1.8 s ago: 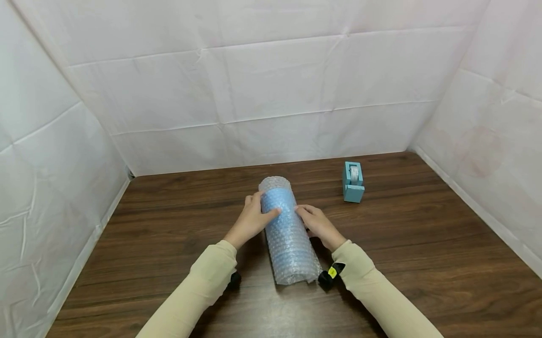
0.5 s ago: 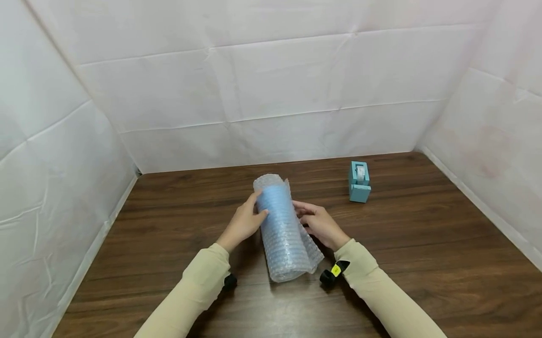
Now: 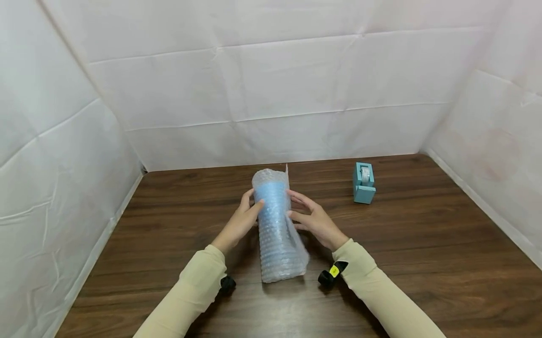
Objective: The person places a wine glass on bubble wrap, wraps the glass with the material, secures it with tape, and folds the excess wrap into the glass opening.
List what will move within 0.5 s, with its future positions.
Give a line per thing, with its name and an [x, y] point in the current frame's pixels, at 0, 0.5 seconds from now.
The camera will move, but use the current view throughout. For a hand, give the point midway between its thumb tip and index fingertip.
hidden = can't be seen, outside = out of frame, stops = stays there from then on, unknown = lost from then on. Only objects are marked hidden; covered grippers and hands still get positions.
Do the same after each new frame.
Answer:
right hand: [289, 201] [276, 202]

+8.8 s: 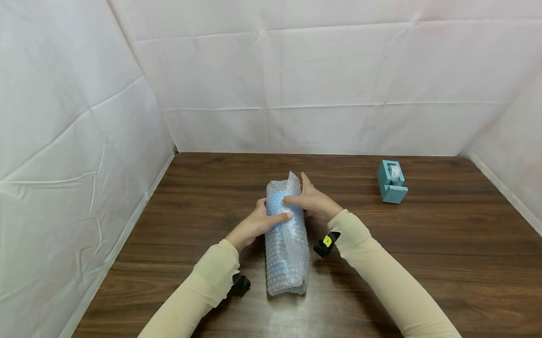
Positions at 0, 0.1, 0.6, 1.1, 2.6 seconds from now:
blue wine glass in bubble wrap: hidden [286, 236] [286, 236] [286, 236] [297, 189]

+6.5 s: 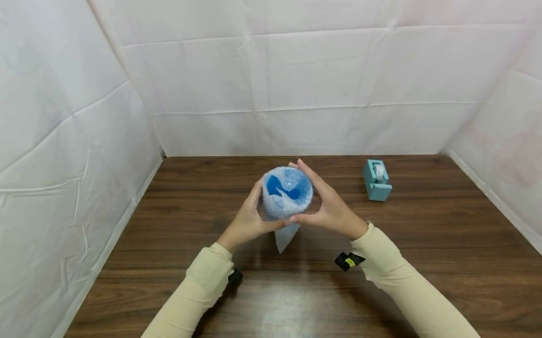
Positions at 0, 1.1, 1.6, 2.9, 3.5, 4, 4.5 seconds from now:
blue wine glass in bubble wrap: [286, 202] [290, 204] [290, 206] [284, 189] [285, 188] stops
left hand: [284, 196] [287, 211] [284, 210] [282, 183] [282, 180] [280, 179] [279, 176]
right hand: [295, 190] [298, 189] [296, 192] [293, 170] [293, 166] [295, 164] [297, 162]

